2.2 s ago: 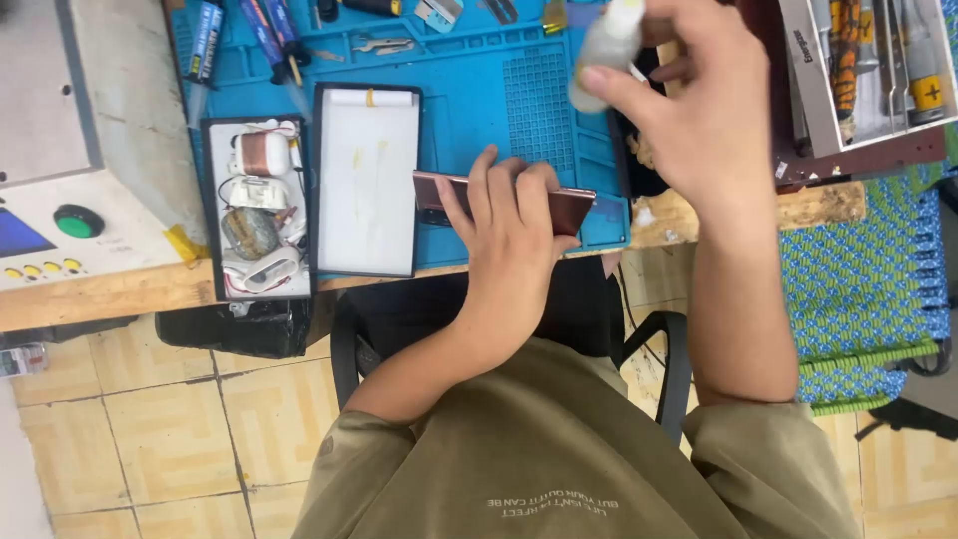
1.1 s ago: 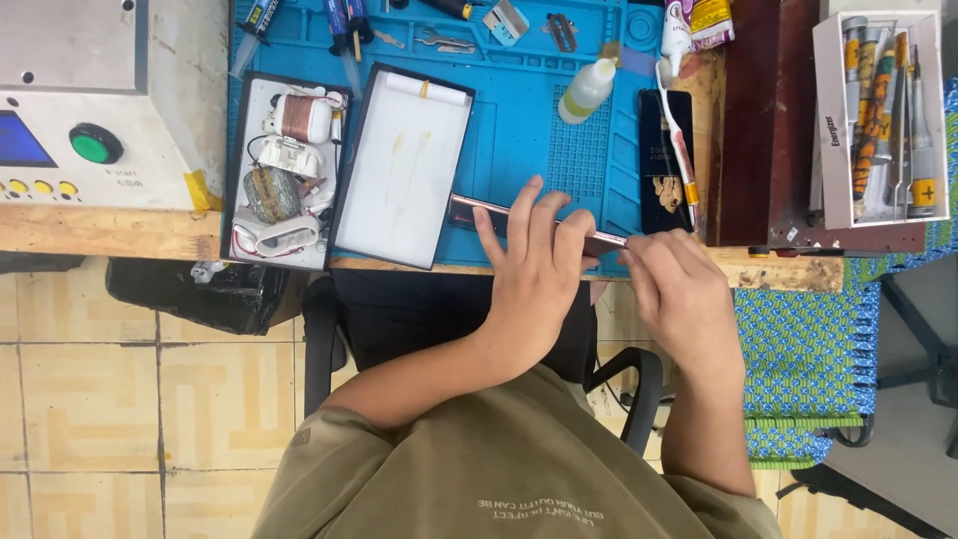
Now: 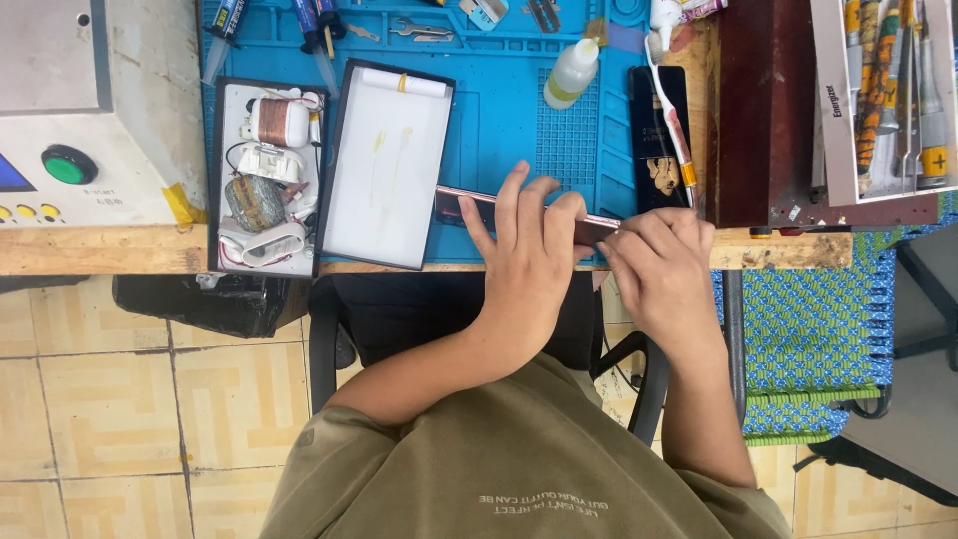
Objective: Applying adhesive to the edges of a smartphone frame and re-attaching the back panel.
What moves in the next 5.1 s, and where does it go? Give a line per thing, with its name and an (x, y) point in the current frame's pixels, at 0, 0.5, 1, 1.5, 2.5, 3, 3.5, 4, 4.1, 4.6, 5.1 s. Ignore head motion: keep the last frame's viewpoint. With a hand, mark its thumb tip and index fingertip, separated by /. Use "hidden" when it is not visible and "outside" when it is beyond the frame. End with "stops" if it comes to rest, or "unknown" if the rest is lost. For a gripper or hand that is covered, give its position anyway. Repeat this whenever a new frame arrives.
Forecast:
bronze-pink smartphone: (527, 217) (527, 216) (526, 214) (526, 212) (522, 205) (525, 197) (526, 196) (528, 192) (529, 191) (530, 191) (526, 198)
small needle-tip squeeze bottle with yellow band: (570, 75) (570, 75) (570, 75) (570, 75) (570, 75) (575, 76) (646, 319) (627, 306) (626, 306) (635, 308) (683, 251)
left hand: (559, 208)/(571, 209) (577, 228)/(571, 209) (580, 234)/(570, 209) (561, 207)/(572, 205) (547, 205)/(563, 195) (561, 241)/(568, 178) (574, 248)/(576, 179) (577, 249)/(579, 172) (578, 249)/(580, 171) (577, 247)/(581, 171) (564, 252)/(580, 181)
right hand: (603, 241)/(614, 252) (600, 244)/(612, 254) (600, 245)/(608, 251) (599, 247)/(612, 259) (651, 149)/(665, 106) (559, 96)/(592, 64) (643, 317)/(642, 301) (618, 294)/(603, 299) (618, 293)/(603, 299) (626, 287)/(603, 300) (669, 268)/(683, 230)

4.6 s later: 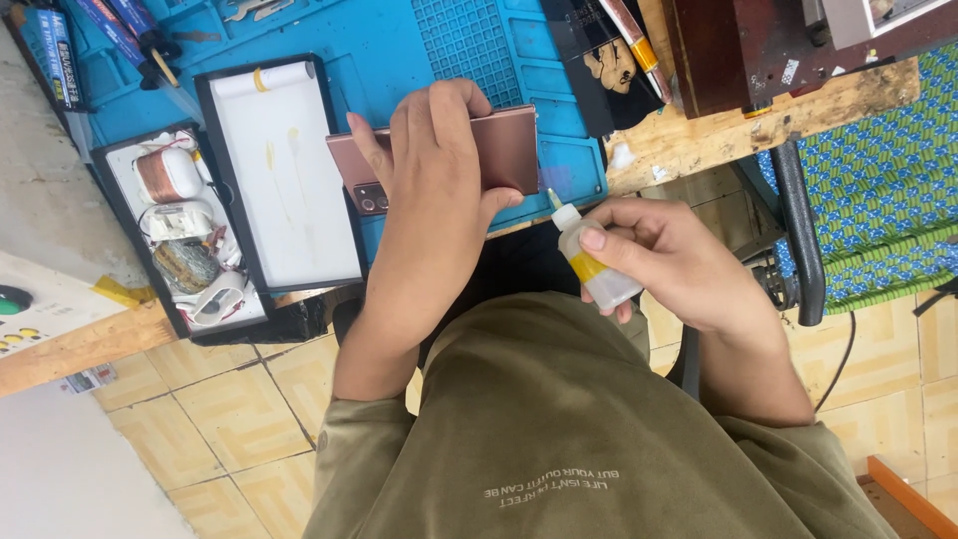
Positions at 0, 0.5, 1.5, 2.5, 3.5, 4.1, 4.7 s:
bronze-pink smartphone: (436, 160) (439, 168) (434, 189) (403, 163) (409, 145) stops
small needle-tip squeeze bottle with yellow band: (596, 262) (608, 198) (345, 58) stops
left hand: (522, 201)/(481, 118) (512, 210)/(486, 129) (532, 232)/(450, 164) (503, 191)/(365, 128) (501, 172)/(359, 113) (511, 163)/(363, 113) (510, 159)/(349, 112)
right hand: (584, 237)/(567, 254) (616, 210)/(626, 153) (559, 235)/(559, 202) (478, 165)/(487, 161) (488, 144)/(505, 146) (511, 134)/(539, 144) (526, 120)/(535, 130)

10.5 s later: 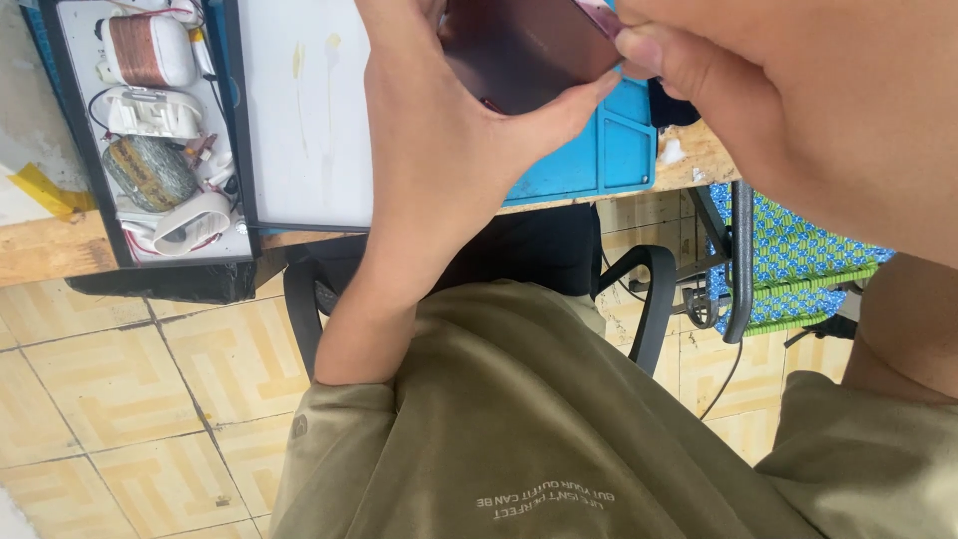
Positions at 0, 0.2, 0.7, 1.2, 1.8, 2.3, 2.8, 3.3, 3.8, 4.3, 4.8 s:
bronze-pink smartphone: (524, 42) (520, 41) (526, 49) (530, 47) (542, 51) (517, 77) (480, 71) (528, 67) (524, 69) (490, 87) (479, 78)
small needle-tip squeeze bottle with yellow band: hidden hidden hidden hidden hidden outside outside (670, 301) (647, 259) outside outside
thin purple plastic pry strip: (606, 21) (595, 18) hidden hidden hidden (637, 136) (606, 96) (664, 75) (661, 79) (617, 117) (602, 106)
left hand: (613, 71)/outside (607, 68)/outside (613, 82)/outside (617, 91)/outside (624, 92)/outside (604, 128)/(455, 10) (582, 114)/(406, 8) (610, 106)/(463, 10) (607, 109)/(457, 14) (588, 128)/(412, 23) (580, 119)/(402, 11)
right hand: (648, 36)/(654, 67) (643, 35)/(650, 68) (653, 50)/(671, 75) (641, 38)/(690, 72) (643, 38)/(688, 73) outside outside (671, 270)/(650, 222) (641, 231)/(638, 194) outside (751, 18)/outside

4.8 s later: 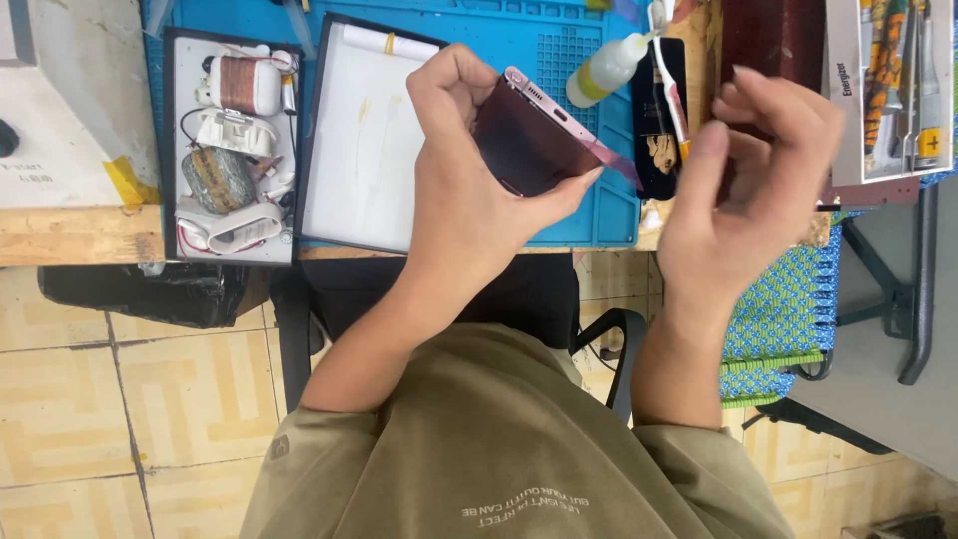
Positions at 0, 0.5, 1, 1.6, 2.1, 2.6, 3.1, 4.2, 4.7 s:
bronze-pink smartphone: (531, 135) (536, 136) (544, 136) (547, 136) (553, 134) (548, 133) (549, 133) (558, 131) (556, 129)
thin purple plastic pry strip: (618, 163) (596, 144) (608, 151) (612, 153) hidden hidden hidden (628, 147) (627, 147)
left hand: (599, 173)/(489, 84) (595, 170)/(489, 86) (604, 169)/(498, 78) (605, 171)/(500, 78) (608, 171)/(504, 79) (606, 168)/(504, 79) (608, 168)/(509, 83) stops
right hand: (718, 120)/(741, 74) (605, 127)/(603, 130) (615, 125)/(613, 133) (622, 126)/(620, 132) (632, 120)/(618, 127) (624, 115)/(612, 121) (631, 119)/(617, 129) (630, 130)/(640, 125) (632, 133)/(641, 127)

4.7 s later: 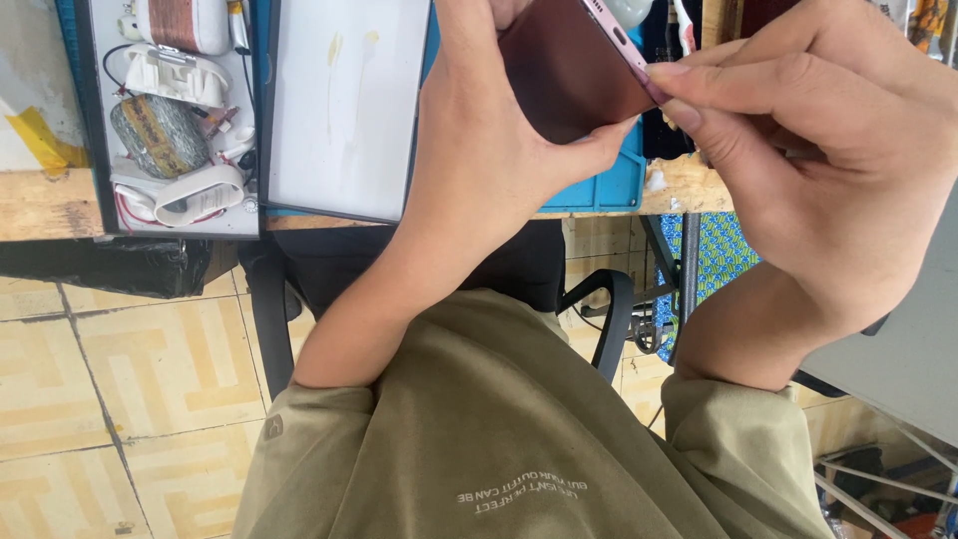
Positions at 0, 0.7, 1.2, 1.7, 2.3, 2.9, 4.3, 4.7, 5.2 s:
bronze-pink smartphone: (572, 69) (572, 67) (576, 65) (579, 63) (569, 50) (563, 44) (543, 60) (570, 62) (563, 65)
small needle-tip squeeze bottle with yellow band: (629, 9) (629, 9) (629, 9) (629, 9) (629, 9) (640, 7) (844, 173) outside outside
thin purple plastic pry strip: (656, 93) (656, 93) (657, 87) (657, 85) (676, 76) (671, 78) (651, 97) (663, 111) (644, 84)
left hand: (629, 121)/(521, 2) (630, 117)/outside (635, 113)/outside (636, 112)/outside (625, 103)/outside (622, 104)/outside (605, 102)/(488, 12) (629, 114)/outside (630, 109)/(514, 6)
right hand: (661, 76)/(676, 67) (660, 76)/(676, 69) (661, 71)/(674, 63) (662, 70)/(675, 64) (794, 34)/outside (621, 22)/outside (915, 157)/(831, 124) (608, 1)/outside (645, 87)/(669, 44)

